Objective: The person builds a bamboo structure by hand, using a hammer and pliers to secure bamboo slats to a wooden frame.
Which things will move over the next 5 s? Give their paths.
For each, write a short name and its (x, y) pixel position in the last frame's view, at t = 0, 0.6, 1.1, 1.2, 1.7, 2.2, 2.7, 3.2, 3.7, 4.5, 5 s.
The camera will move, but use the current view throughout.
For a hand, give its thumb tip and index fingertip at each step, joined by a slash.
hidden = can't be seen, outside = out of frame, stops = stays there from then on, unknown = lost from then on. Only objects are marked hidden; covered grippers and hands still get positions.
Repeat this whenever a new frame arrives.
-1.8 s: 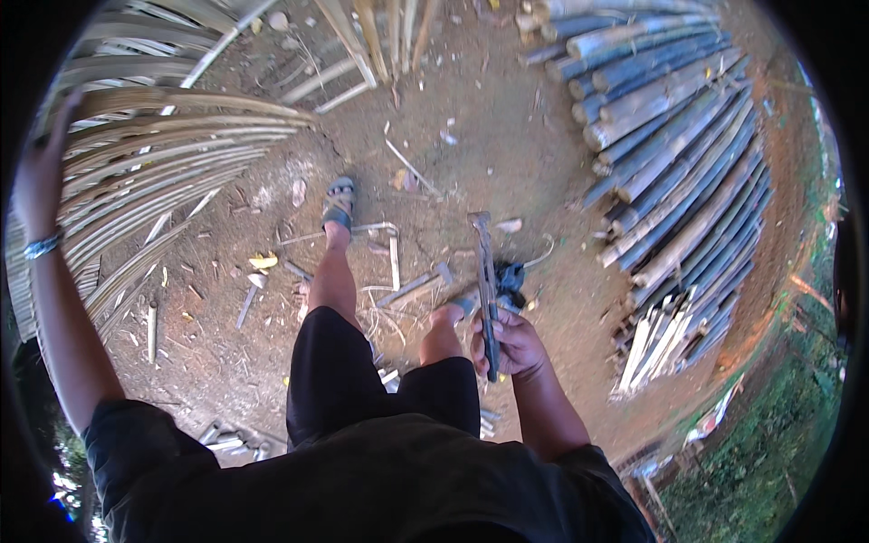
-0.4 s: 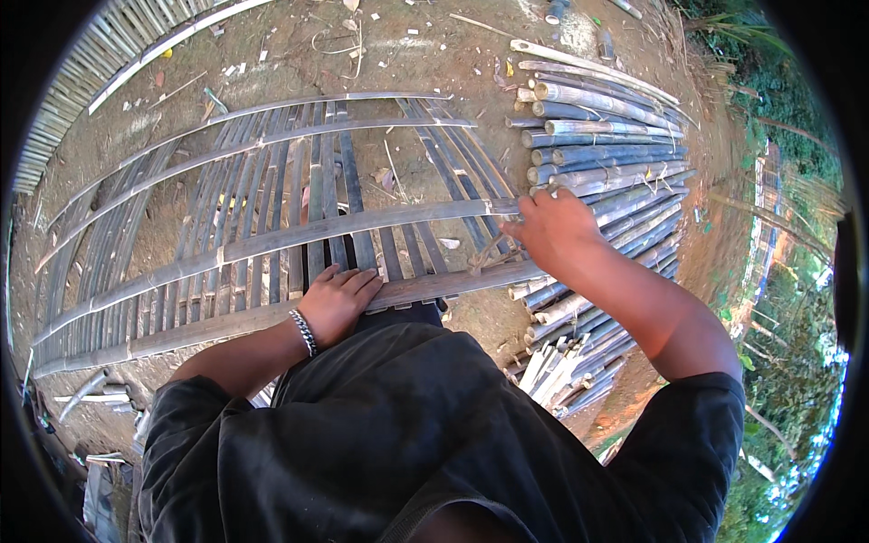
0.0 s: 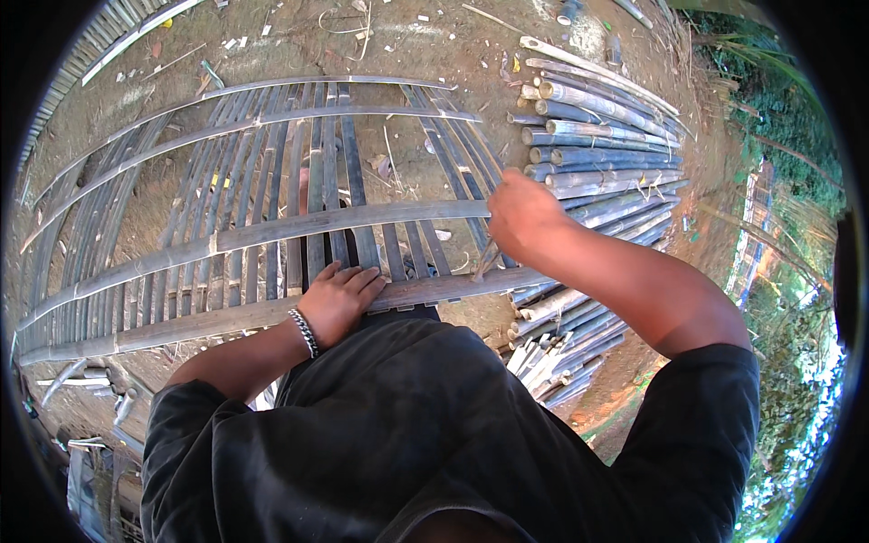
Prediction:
bamboo slat fence panel: (272, 217) (269, 213) (271, 211) (271, 211) (272, 209) (287, 199) (289, 195) (270, 203) stops
long metal pliers: (489, 255) (489, 258) (508, 256) (509, 255) (538, 250) (547, 339) (520, 337) (488, 194) (461, 197) (482, 197) (507, 210)
left hand: (360, 308)/(379, 278) (362, 310)/(381, 278) (361, 313)/(383, 278) (361, 314)/(383, 277) (360, 314)/(382, 276) (351, 310)/(376, 280) (342, 312)/(372, 279) (359, 311)/(381, 279) (366, 310)/(383, 277) stops
right hand: (510, 233)/(514, 233) (516, 234)/(516, 232) (546, 233)/(543, 235) (546, 237)/(543, 237) (536, 268)/(551, 263) (545, 355)/(547, 362) (526, 361)/(523, 347) (520, 192)/(507, 178) (487, 193)/(483, 183) (512, 192)/(511, 187) (505, 223)/(519, 218)

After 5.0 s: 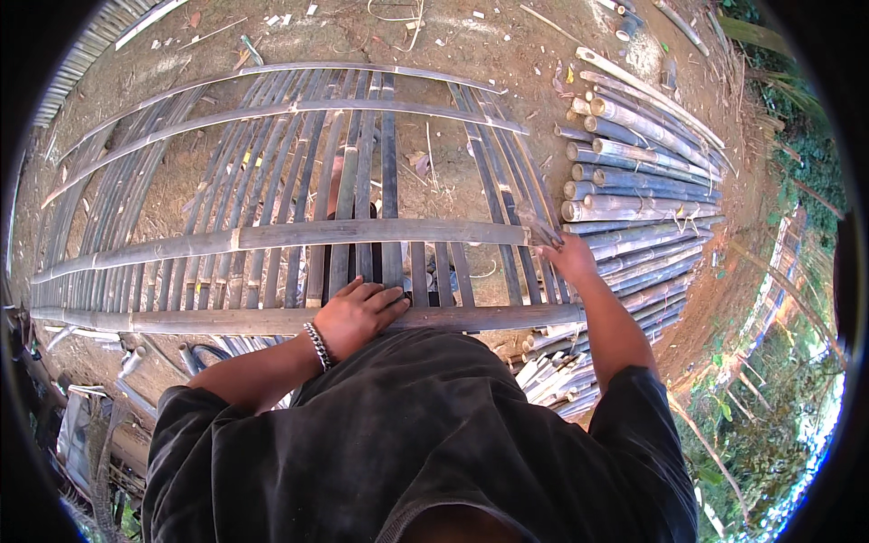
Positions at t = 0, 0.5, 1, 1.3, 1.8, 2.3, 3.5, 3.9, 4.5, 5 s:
bamboo slat fence panel: (299, 206) (313, 202) (364, 215) (379, 216) (379, 227) (344, 259) (294, 203) (299, 190) (287, 189) (283, 196)
long metal pliers: (543, 233) (648, 296) (484, 338) (465, 337) (501, 350) (494, 341) (449, 260) (472, 256) (456, 261) (456, 261)
wooden-handled hammer: hidden hidden hidden (374, 252) (374, 252) (374, 252) (374, 252) (374, 252) (374, 252) (396, 271)
left hand: (385, 329)/(404, 300) (374, 320)/(401, 293) (347, 312)/(377, 282) (338, 304)/(371, 272) (333, 309)/(355, 275) (354, 330)/(372, 302) (303, 241)/(304, 241) (317, 225)/(314, 223) stops
right hand: (539, 247)/(554, 242) (641, 294)/(628, 303) (475, 343)/(474, 343) (458, 339)/(457, 334) (490, 344)/(484, 354) (513, 323)/(498, 320) (462, 241)/(456, 245) (459, 258)/(466, 259) (393, 262)/(387, 251) (407, 271)/(399, 260)

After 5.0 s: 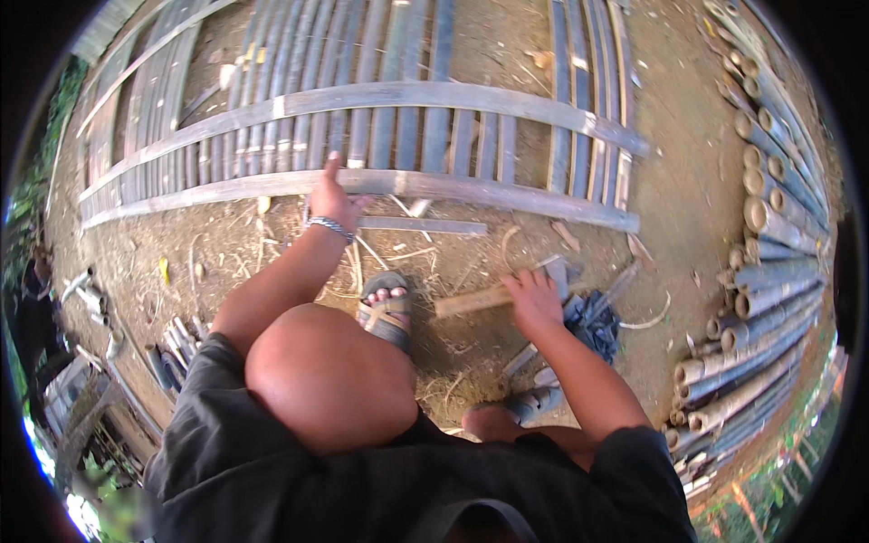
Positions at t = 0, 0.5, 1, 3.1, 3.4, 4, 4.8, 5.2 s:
bamboo slat fence panel: (292, 92) (282, 89) (280, 93) (314, 89) stops
short bamboo slat: (420, 206) (420, 206) (420, 206) (529, 258) (525, 189) (523, 178) (526, 165) (525, 166)
short bamboo slat: (422, 225) (420, 225) (488, 304) (507, 291) stops
left hand: (336, 153)/(338, 169) (345, 156)/(349, 172) (350, 160)/(354, 178) (428, 201)/(442, 170) (429, 199)/(442, 171) (428, 201)/(440, 176) (426, 203)/(440, 175) (426, 208)/(439, 177)
right hand: (515, 302)/(502, 276) (427, 237)/(410, 210) (519, 318)/(515, 311) (521, 283)/(539, 279) (513, 238)/(533, 226) (509, 225)/(527, 226) (524, 185)/(543, 170) (523, 187)/(540, 174)

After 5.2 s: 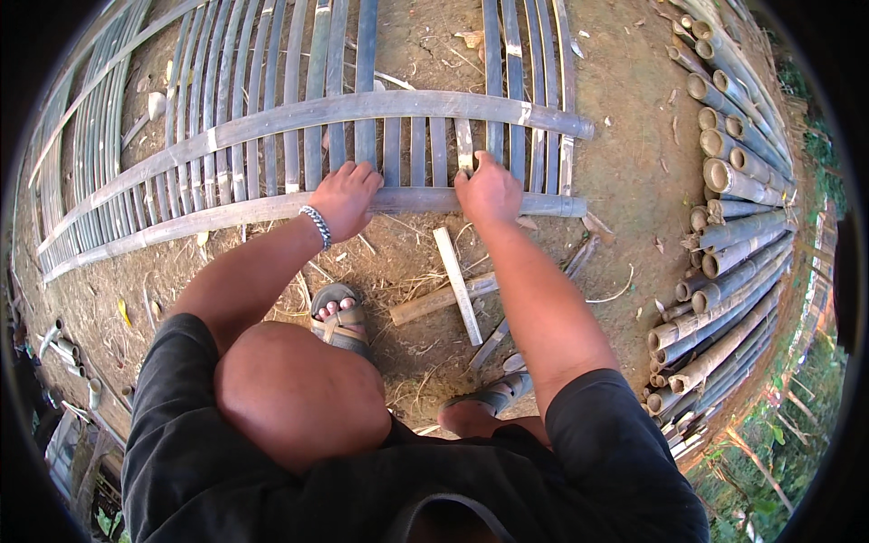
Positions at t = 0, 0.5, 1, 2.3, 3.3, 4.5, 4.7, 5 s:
bamboo slat fence panel: (238, 111) (237, 116) (243, 115) (282, 83) (320, 77) (330, 48) (321, 47) (309, 55)
wooden-handled hammer: (443, 299) (443, 299) (443, 299) (443, 299) (480, 322) (482, 344) stops
short bamboo slat: (464, 153) (466, 156) (466, 179) (468, 189) (476, 193) stops
left hand: (364, 214)/(374, 180) (363, 215)/(374, 186) (360, 237)/(371, 208) (449, 149)/(446, 134) (447, 156)/(444, 128) (447, 122)/(446, 114) (454, 123)/(447, 114) (462, 132)/(445, 125)
right hand: (463, 177)/(479, 161) (461, 183)/(479, 167) (458, 203)/(477, 185) (454, 228)/(475, 204) (473, 313)/(518, 316) (506, 209)/(537, 199) (515, 228)/(553, 220) (539, 280)/(574, 277)

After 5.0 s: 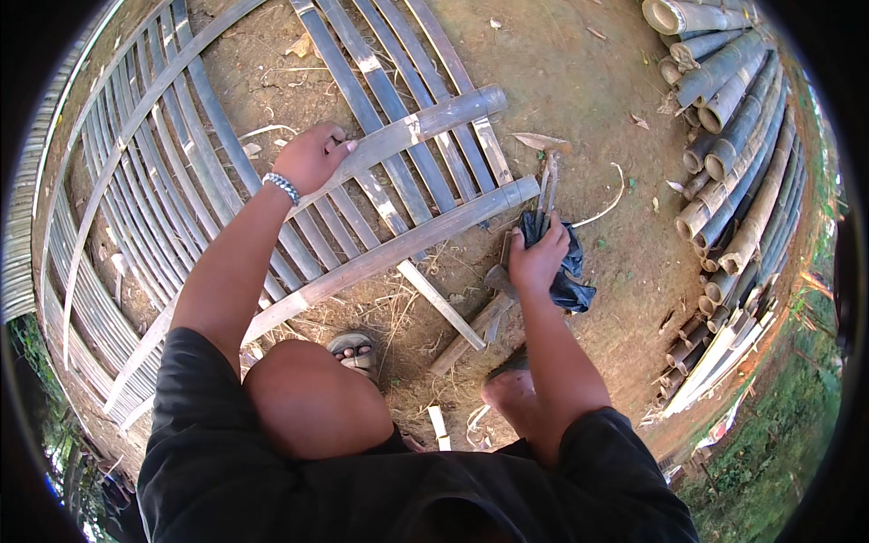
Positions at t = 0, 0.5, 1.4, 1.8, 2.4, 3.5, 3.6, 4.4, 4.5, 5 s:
bamboo slat fence panel: (183, 190) (178, 195) (199, 183) (215, 176) (249, 160) (249, 151) (244, 151) (269, 114) (283, 105) (278, 89)
long metal pliers: (547, 193) (592, 218) (608, 246) stops
short bamboo slat: (384, 208) (384, 208) (384, 208) (384, 208) (384, 208) (463, 187) (466, 187) (467, 171) (464, 168) (463, 163)
black plastic bag: (562, 265) (549, 278) (572, 287) stops
left hand: (352, 145)/(338, 146) (355, 155)/(342, 150) (357, 153)/(348, 150) (403, 137)/(388, 138) (440, 131)/(425, 132) (426, 132)/(422, 125) (424, 132)/(422, 125) (418, 129)/(421, 112) (416, 133)/(420, 115) (412, 145)/(421, 126)
right hand: (520, 233)/(556, 213) (568, 248)/(590, 225) (487, 188)/(527, 195) (530, 177)/(564, 184) (467, 258)/(448, 258) (467, 236)/(495, 236) (472, 236)/(498, 234) (478, 172)/(503, 147) (475, 175)/(497, 149) (464, 183)/(480, 165)

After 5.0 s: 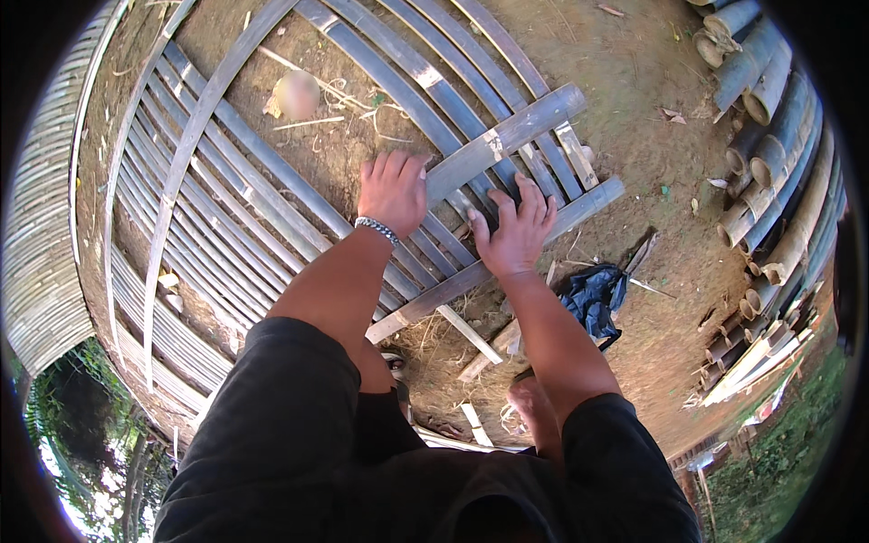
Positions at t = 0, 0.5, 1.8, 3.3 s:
bamboo slat fence panel: (258, 204) (269, 234) (310, 231) (360, 256)
wooden-handled hammer: (492, 353) (492, 353) (492, 353) (558, 366)
short bamboo slat: (464, 208) (462, 227) (476, 235) (490, 241)
left hand: (419, 180)/(425, 158) (423, 170)/(424, 160) (424, 166)/(423, 155) (564, 272)/(591, 259)
right hand: (476, 212)/(491, 191) (464, 219)/(479, 206) (454, 245)/(479, 223) (558, 347)/(568, 339)

